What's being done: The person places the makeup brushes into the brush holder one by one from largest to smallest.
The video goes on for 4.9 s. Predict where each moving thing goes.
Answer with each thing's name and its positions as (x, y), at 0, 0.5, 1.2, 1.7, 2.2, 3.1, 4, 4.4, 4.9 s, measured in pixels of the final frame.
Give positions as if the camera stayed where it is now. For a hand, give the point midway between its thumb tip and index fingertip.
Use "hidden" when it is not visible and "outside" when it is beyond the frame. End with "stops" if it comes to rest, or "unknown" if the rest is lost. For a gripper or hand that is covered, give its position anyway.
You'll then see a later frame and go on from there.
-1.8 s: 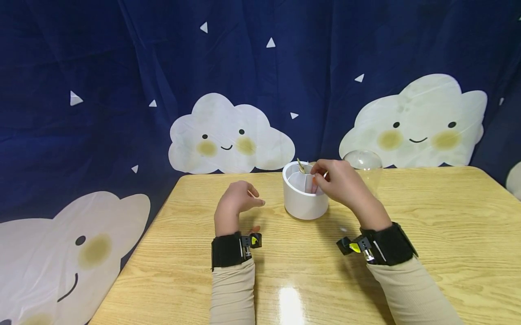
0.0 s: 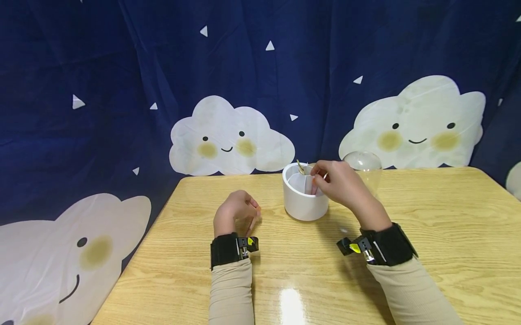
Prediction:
orange-pink makeup brush: (253, 223) (261, 216) (280, 188) (297, 186) (300, 184) (315, 172) (314, 175) (314, 177) (312, 179)
left hand: (260, 212) (272, 202) (285, 173) (299, 169) (300, 167) (290, 177) (292, 181) stops
right hand: (317, 178) (318, 178) (311, 181) (301, 183) (303, 181) (318, 170) (316, 174) (316, 177) (315, 183)

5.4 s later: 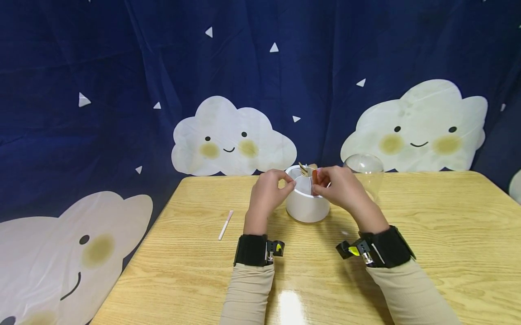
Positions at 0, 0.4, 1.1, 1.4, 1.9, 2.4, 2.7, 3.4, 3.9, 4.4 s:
thin pale pink makeup brush: (225, 226) (225, 226) (225, 226) (225, 226) (225, 226) (225, 226) (226, 225) (227, 223) (227, 223) (238, 204)
left hand: (295, 183) (295, 183) (295, 183) (295, 183) (293, 179) (273, 183) (244, 202) (227, 224) (229, 223) (240, 203)

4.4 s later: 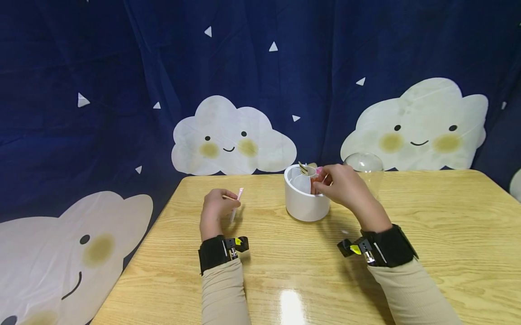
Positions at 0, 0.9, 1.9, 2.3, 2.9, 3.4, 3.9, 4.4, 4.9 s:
thin pale pink makeup brush: (237, 204) (260, 183) (303, 169) (305, 169) (314, 166) (314, 168) (314, 171) (313, 171) (312, 176)
left hand: (240, 202) (264, 177) (301, 172) (303, 172) (295, 173) (298, 181) (300, 188) (302, 192) (303, 194)
right hand: (319, 185) (319, 180) (305, 168) (307, 166) (316, 162) (317, 163) (316, 164) (316, 165) (317, 172)

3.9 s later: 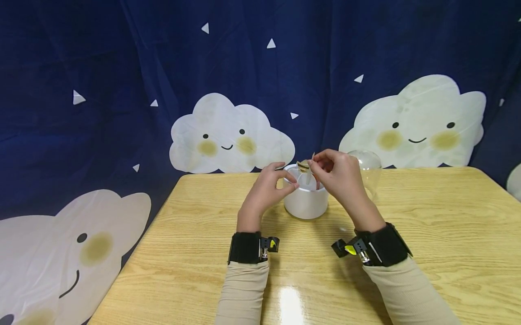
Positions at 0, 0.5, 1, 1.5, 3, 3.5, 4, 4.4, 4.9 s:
thin pale pink makeup brush: (311, 169) (311, 169) (309, 173) (308, 177) (308, 178) (305, 183) hidden hidden hidden
right hand: (315, 162) (314, 163) (315, 169) (313, 177) (314, 179) (310, 189) (306, 193) stops

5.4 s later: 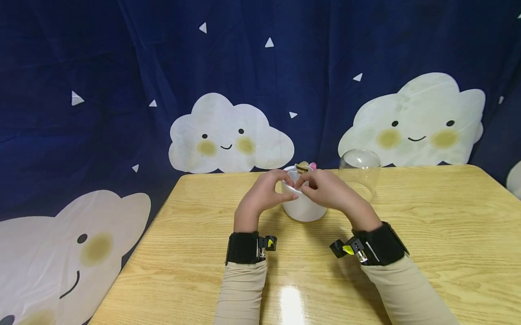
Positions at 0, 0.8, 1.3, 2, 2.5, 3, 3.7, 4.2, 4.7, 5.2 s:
left hand: (297, 193) (298, 194) (297, 194) (295, 193) (298, 194) (298, 193) (297, 190) (289, 183) (281, 175) (285, 179)
right hand: (303, 189) (306, 193) (305, 194) (306, 195) (308, 184) (308, 188) (316, 173) (322, 167) stops

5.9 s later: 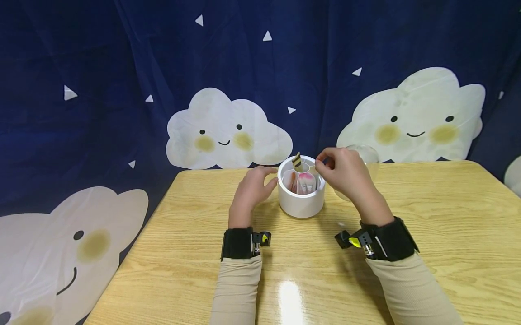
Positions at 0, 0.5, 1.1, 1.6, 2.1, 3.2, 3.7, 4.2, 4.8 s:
clear dome lid: (366, 165) (366, 165) (366, 165) (366, 165) (361, 170) (346, 143) (308, 130) (301, 153) (303, 161)
left hand: (280, 175) (294, 181) (303, 181) stops
right hand: (320, 164) (322, 164) (325, 162) (326, 162) (347, 142) (350, 130) (316, 103) (304, 124) (303, 136)

